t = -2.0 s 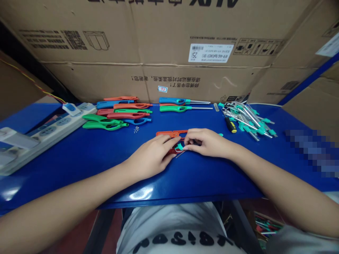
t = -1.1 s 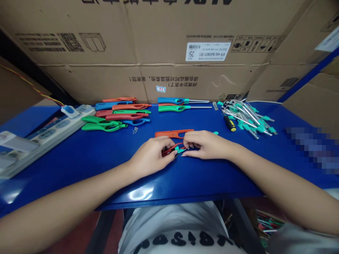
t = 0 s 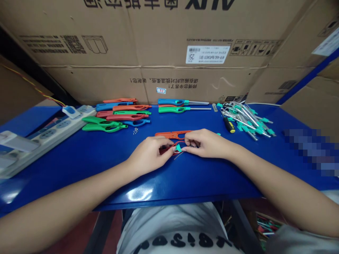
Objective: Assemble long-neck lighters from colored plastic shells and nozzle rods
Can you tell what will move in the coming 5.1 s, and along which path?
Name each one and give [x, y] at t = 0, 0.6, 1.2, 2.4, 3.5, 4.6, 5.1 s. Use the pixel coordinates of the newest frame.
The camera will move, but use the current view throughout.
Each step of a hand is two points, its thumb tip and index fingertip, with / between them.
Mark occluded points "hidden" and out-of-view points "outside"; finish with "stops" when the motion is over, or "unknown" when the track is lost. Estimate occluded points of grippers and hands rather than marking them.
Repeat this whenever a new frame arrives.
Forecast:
red lighter body with nozzle rod: [174, 148] [175, 147] [181, 145] [180, 148] [173, 149] stops
small translucent igniter piece: hidden hidden hidden [200, 122] [178, 141] [176, 144] [172, 140]
left hand: [175, 148]/[176, 150] [175, 149]/[177, 142] [173, 150]/[178, 144] [174, 152]/[178, 143] [177, 140]/[175, 152] [179, 138]/[173, 149] [176, 135]/[171, 144]
right hand: [183, 150]/[192, 148] [184, 148]/[193, 147] [239, 116]/[239, 113] [198, 116]/[200, 116] [182, 141]/[180, 138] [183, 148]/[180, 149] [188, 155]/[183, 154]

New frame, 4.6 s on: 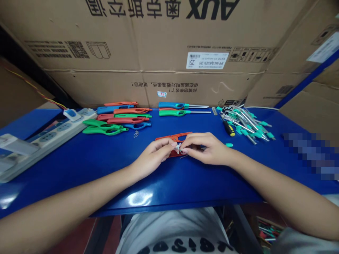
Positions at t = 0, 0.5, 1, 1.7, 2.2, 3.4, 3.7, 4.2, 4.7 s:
right hand: [184, 152]/[181, 153] [189, 159]/[184, 158] [180, 145]/[184, 145] [180, 149]/[182, 149] [182, 143]/[182, 149] [183, 143]/[184, 148] [183, 144]/[185, 148] [180, 145]/[183, 149] [180, 146]/[184, 149]

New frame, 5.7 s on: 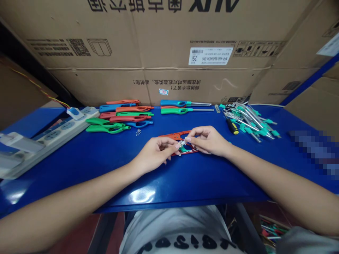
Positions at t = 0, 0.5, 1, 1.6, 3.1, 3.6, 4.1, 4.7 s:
small translucent igniter piece: [181, 143] [181, 144] [182, 146] [182, 146] [180, 144] [175, 152] stops
left hand: [183, 146]/[181, 149] [183, 146]/[182, 151] [184, 147]/[183, 155] [184, 149]/[182, 159] [181, 147]/[180, 147] [174, 152]/[174, 152] [170, 152]/[171, 152] [171, 154]/[172, 153]
right hand: [184, 139]/[189, 142] [184, 142]/[188, 144] [184, 141]/[189, 145] [182, 143]/[187, 146] [183, 139]/[184, 143] [184, 134]/[186, 141] [184, 134]/[185, 141] [183, 145]/[178, 146]

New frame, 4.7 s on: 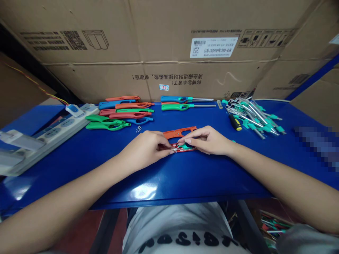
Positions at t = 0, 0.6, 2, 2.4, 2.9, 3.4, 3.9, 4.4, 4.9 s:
left hand: [172, 151]/[173, 150] [172, 152]/[173, 151] [176, 150]/[177, 146] [178, 152]/[185, 153] [177, 152]/[183, 153] [177, 152]/[183, 153] [178, 151]/[183, 153] [178, 151]/[185, 152] [177, 143]/[184, 137]
right hand: [184, 142]/[179, 143] [185, 149]/[177, 150] [195, 148]/[192, 150] [193, 147]/[192, 150] [191, 146]/[191, 149] [192, 147]/[191, 149] [196, 145]/[192, 145] [193, 140]/[193, 141] [192, 129]/[194, 129]

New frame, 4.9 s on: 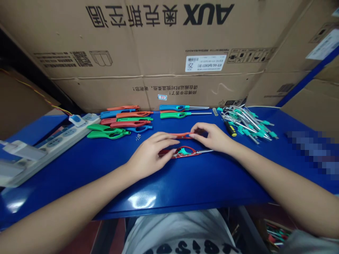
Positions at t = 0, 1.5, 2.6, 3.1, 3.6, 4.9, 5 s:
red lighter body with nozzle rod: [177, 153] [177, 156] [177, 155] [178, 155] [178, 154] [178, 143] [176, 146]
orange lighter shell half: [176, 136] [176, 151] [176, 152] [177, 152] [177, 152] [178, 141] [176, 142]
left hand: [176, 150]/[182, 144] [169, 157]/[172, 149] [170, 156]/[172, 153] [171, 157]/[173, 153] [168, 159]/[171, 154] [173, 148]/[173, 143] [171, 147]/[175, 140]
right hand: [189, 136]/[191, 136] [186, 158]/[180, 147] [186, 157]/[179, 147] [187, 157]/[180, 148] [191, 157]/[181, 147] [192, 144]/[194, 142] [190, 147]/[190, 145]

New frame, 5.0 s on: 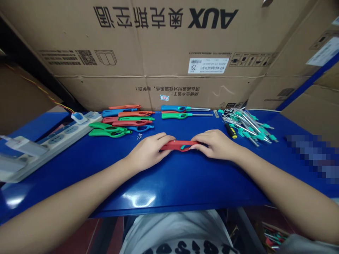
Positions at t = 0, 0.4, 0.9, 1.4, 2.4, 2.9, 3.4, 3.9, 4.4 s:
red lighter body with nozzle rod: [177, 146] [179, 146] [177, 149] [176, 142] [173, 136] [176, 144] [175, 146] [178, 148] [181, 150]
orange lighter shell half: [177, 143] [177, 144] [177, 147] [176, 140] [173, 135] [176, 142] [173, 146] [178, 146] hidden
left hand: [173, 148]/[176, 140] [177, 151]/[180, 137] [179, 154]/[177, 150] [174, 148]/[172, 143] [170, 141]/[171, 136] [177, 149]/[177, 144] [178, 148]/[172, 159] [178, 154]/[178, 150] [176, 155]/[181, 145]
right hand: [191, 147]/[191, 146] [194, 145]/[187, 143] [189, 149]/[188, 147] [192, 143]/[189, 138] [208, 128]/[207, 126] [191, 144]/[188, 137] [195, 144]/[194, 143] [193, 147]/[196, 147] [203, 138]/[210, 137]

